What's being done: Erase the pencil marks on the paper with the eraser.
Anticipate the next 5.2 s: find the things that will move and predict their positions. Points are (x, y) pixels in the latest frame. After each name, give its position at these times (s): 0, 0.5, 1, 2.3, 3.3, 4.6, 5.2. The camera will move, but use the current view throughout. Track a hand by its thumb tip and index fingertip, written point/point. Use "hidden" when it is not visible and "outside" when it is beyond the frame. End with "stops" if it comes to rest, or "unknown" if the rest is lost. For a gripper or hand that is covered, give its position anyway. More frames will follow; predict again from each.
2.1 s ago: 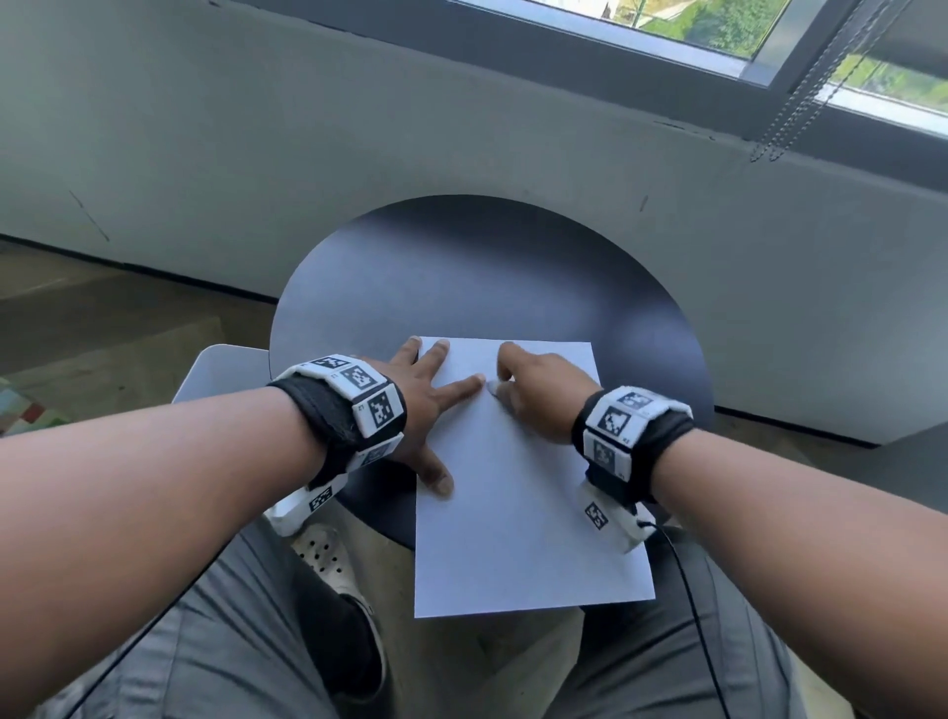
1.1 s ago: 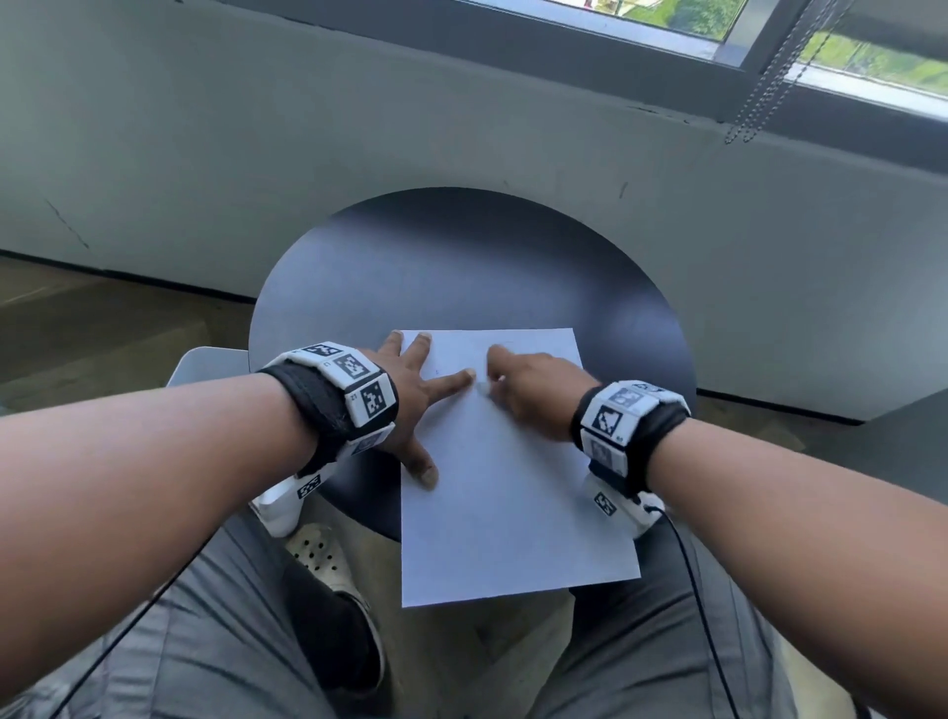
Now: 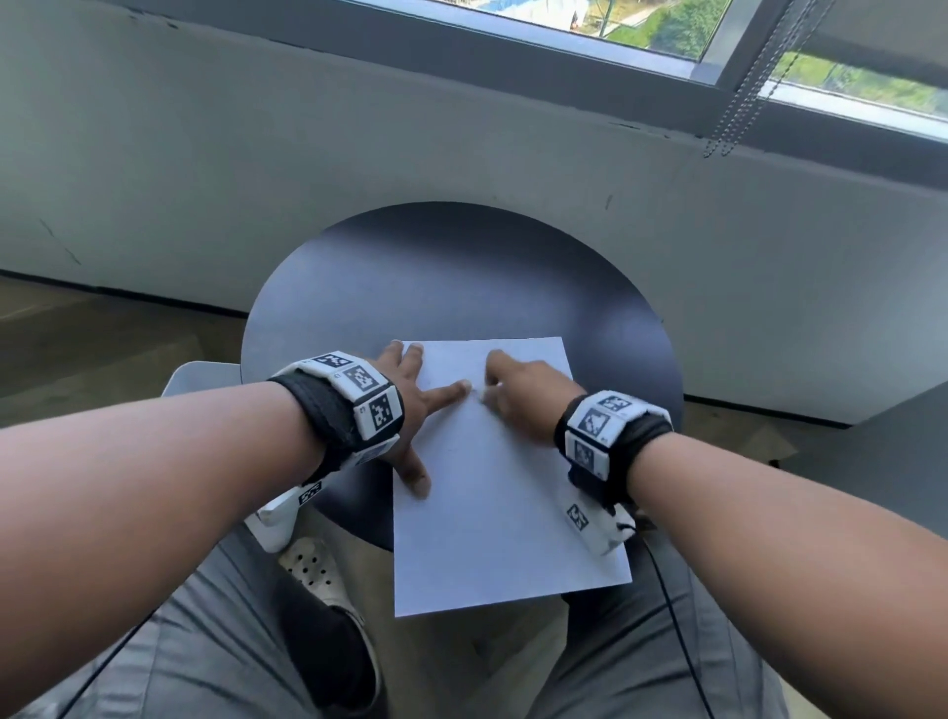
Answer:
small white eraser: (483, 396) (495, 395) (456, 439) (510, 402) (501, 427) (516, 431) (477, 470)
left hand: (430, 493)/(467, 378) (441, 496)/(467, 379) (441, 497)/(474, 377) (444, 499)/(480, 380) (458, 508)/(479, 389) (460, 520)/(503, 392) (461, 521)/(504, 393)
right hand: (482, 392)/(492, 389) (491, 394)/(507, 390) (464, 440)/(470, 429) (517, 403)/(530, 401) (496, 423)/(513, 424) (518, 433)/(522, 425) (489, 473)/(493, 459)

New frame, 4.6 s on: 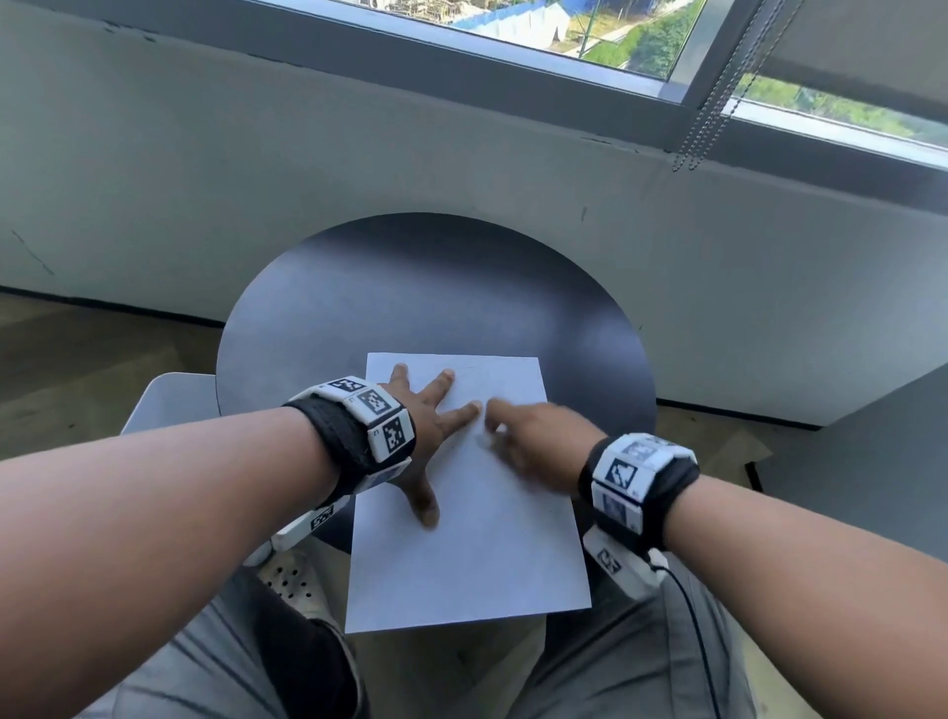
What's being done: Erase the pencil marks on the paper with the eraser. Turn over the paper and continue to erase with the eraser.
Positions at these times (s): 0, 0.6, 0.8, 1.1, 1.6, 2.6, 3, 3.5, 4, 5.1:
white sheet of paper: (462, 480) (462, 480) (462, 480) (462, 480) (455, 475) (452, 473) (423, 452) (471, 211) (451, 324) (427, 458)
small white eraser: (490, 437) (452, 477) (504, 413) (508, 424) (506, 435) (581, 413) (585, 412) (594, 410) (594, 410) (507, 343)
left hand: (436, 527)/(479, 400) (437, 528)/(480, 401) (438, 526)/(483, 401) (440, 526)/(489, 406) (441, 520)/(488, 405) (396, 411)/(373, 343) (396, 377)/(366, 375) (354, 205)/(377, 202) (351, 321)/(348, 329) (399, 513)/(400, 396)
right hand: (493, 440)/(498, 431) (465, 479)/(469, 466) (509, 412)/(522, 409) (510, 425)/(520, 421) (508, 435)/(520, 430) (577, 424)/(582, 404) (540, 425)/(551, 418) (578, 247)/(571, 272) (579, 300)/(581, 322) (506, 344)/(513, 349)

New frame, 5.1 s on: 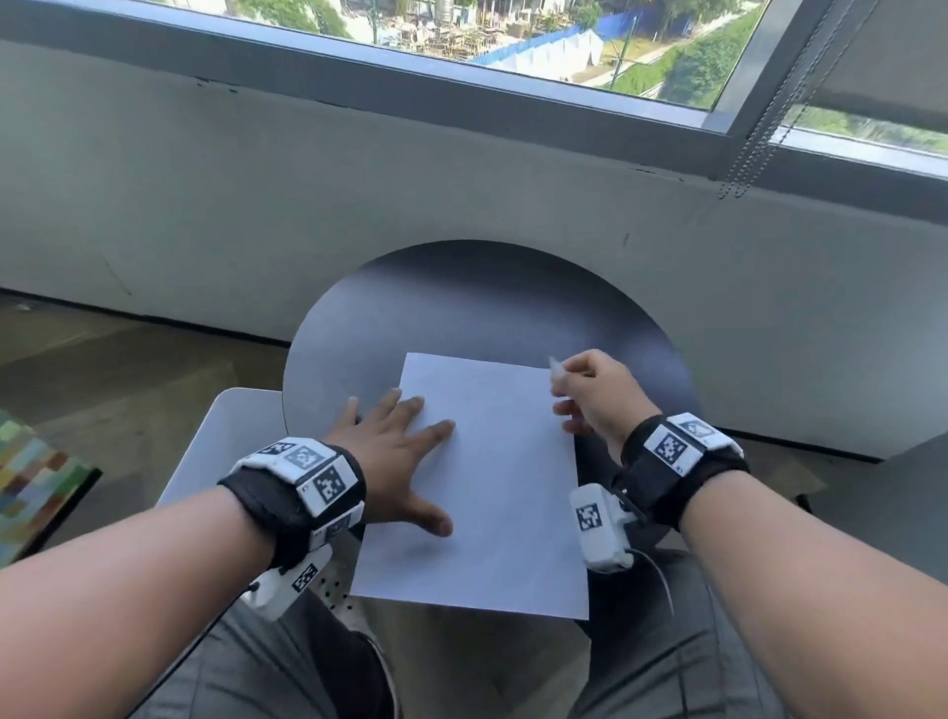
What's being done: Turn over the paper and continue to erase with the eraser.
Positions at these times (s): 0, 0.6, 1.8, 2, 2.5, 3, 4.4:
small white eraser: (555, 368) hidden (539, 428) (486, 522) (532, 458) (527, 430) (502, 463)
left hand: (450, 530)/(450, 416) (461, 533)/(476, 410) (472, 535)/(492, 413) (472, 535)/(492, 413) (475, 535)/(492, 416) (478, 542)/(491, 424) (453, 566)/(471, 435)
right hand: (553, 368)/(559, 373) (476, 466)/(482, 459) (541, 428)/(564, 432) (498, 524)/(508, 522) (531, 458)/(554, 462) (529, 429)/(542, 430) (497, 459)/(514, 458)

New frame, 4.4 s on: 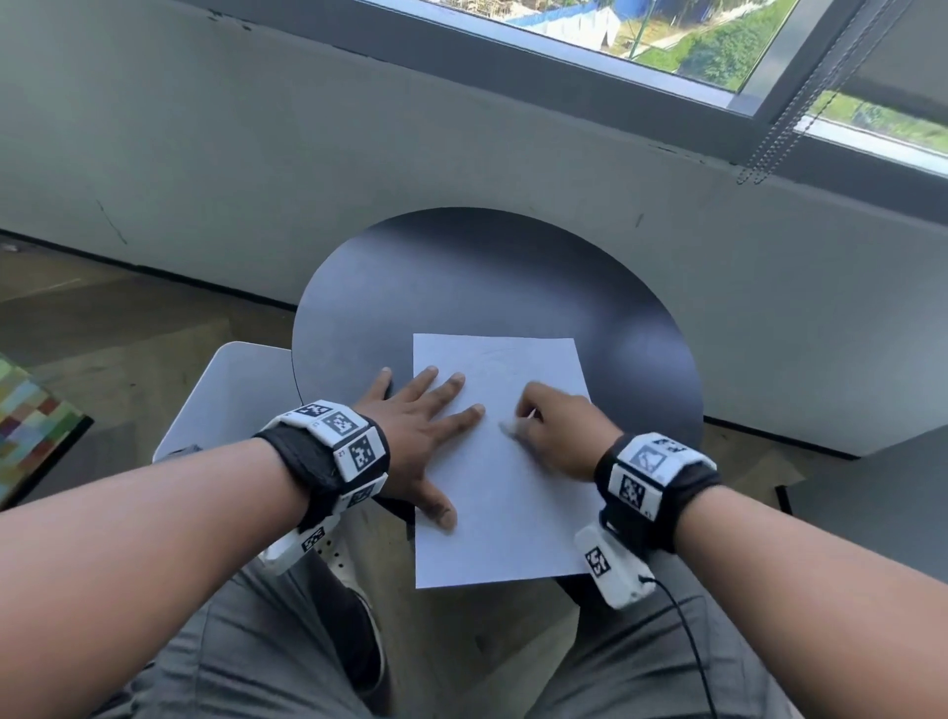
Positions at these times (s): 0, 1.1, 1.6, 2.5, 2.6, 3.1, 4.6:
white sheet of paper: (502, 452) (507, 503) (511, 500) (526, 508) stops
small white eraser: (510, 428) (559, 378) (545, 402) (518, 412) (524, 401) (494, 454) (486, 436)
left hand: (458, 523)/(479, 400) (517, 454)/(532, 369) (514, 471)/(512, 370) (483, 489)/(500, 375) stops
right hand: (504, 424)/(521, 425) (552, 372)/(565, 377) (538, 400)/(554, 402) (511, 410)/(528, 410) (519, 399)/(536, 400) (499, 451)/(509, 447) (486, 435)/(494, 427)

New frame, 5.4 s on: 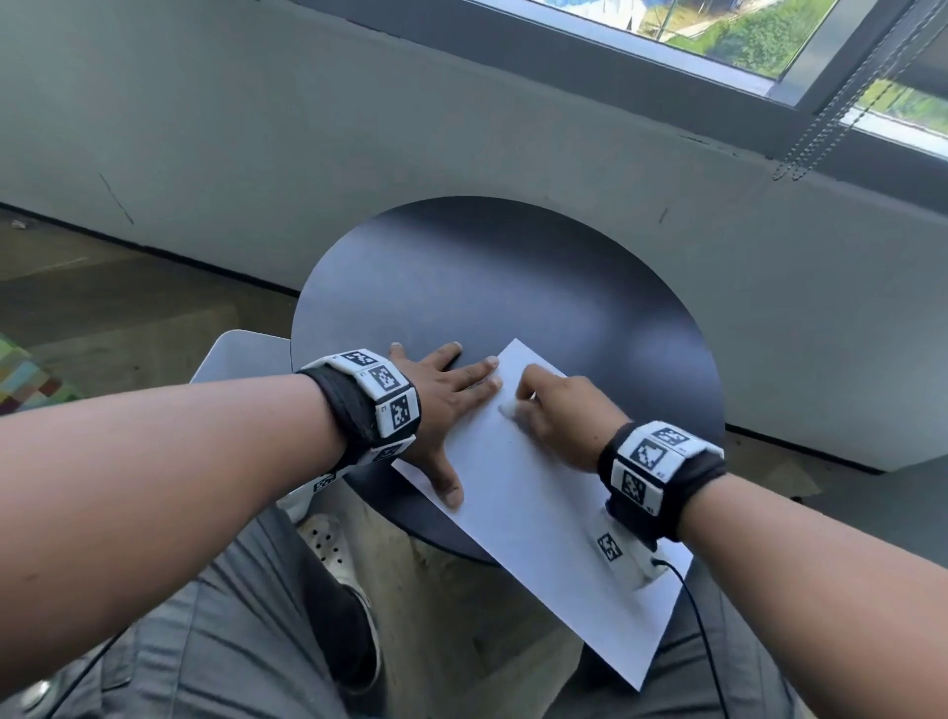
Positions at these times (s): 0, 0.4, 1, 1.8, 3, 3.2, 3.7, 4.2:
white sheet of paper: (547, 498) (546, 499) (559, 502) (559, 516) stops
small white eraser: (508, 409) (502, 418) (540, 410) (487, 402) (449, 430) (497, 380) (456, 424) (501, 392)
left hand: (462, 506)/(496, 375) (464, 507)/(497, 375) (449, 441)/(443, 357) (486, 480)/(432, 377) stops
right hand: (506, 409)/(525, 408) (499, 418)/(515, 414) (536, 400)/(557, 411) (487, 406)/(495, 400) (465, 437)/(468, 423) (504, 382)/(519, 382) (476, 425)/(485, 419) (514, 401)/(524, 398)

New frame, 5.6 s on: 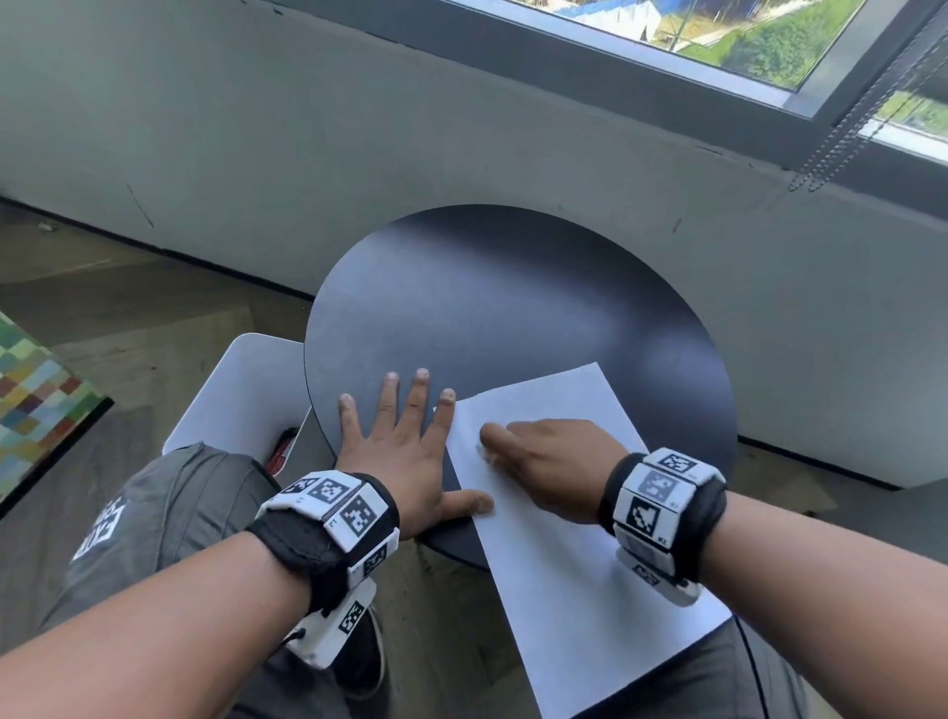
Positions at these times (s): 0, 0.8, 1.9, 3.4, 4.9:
small white eraser: (484, 451) (499, 446) hidden hidden (525, 403)
left hand: (495, 494)/(447, 387) (500, 518)/(482, 413) stops
right hand: (505, 452)/(513, 449) (519, 458)/(516, 448) (555, 417)/(542, 412) (536, 445)/(528, 440) (543, 408)/(552, 409)

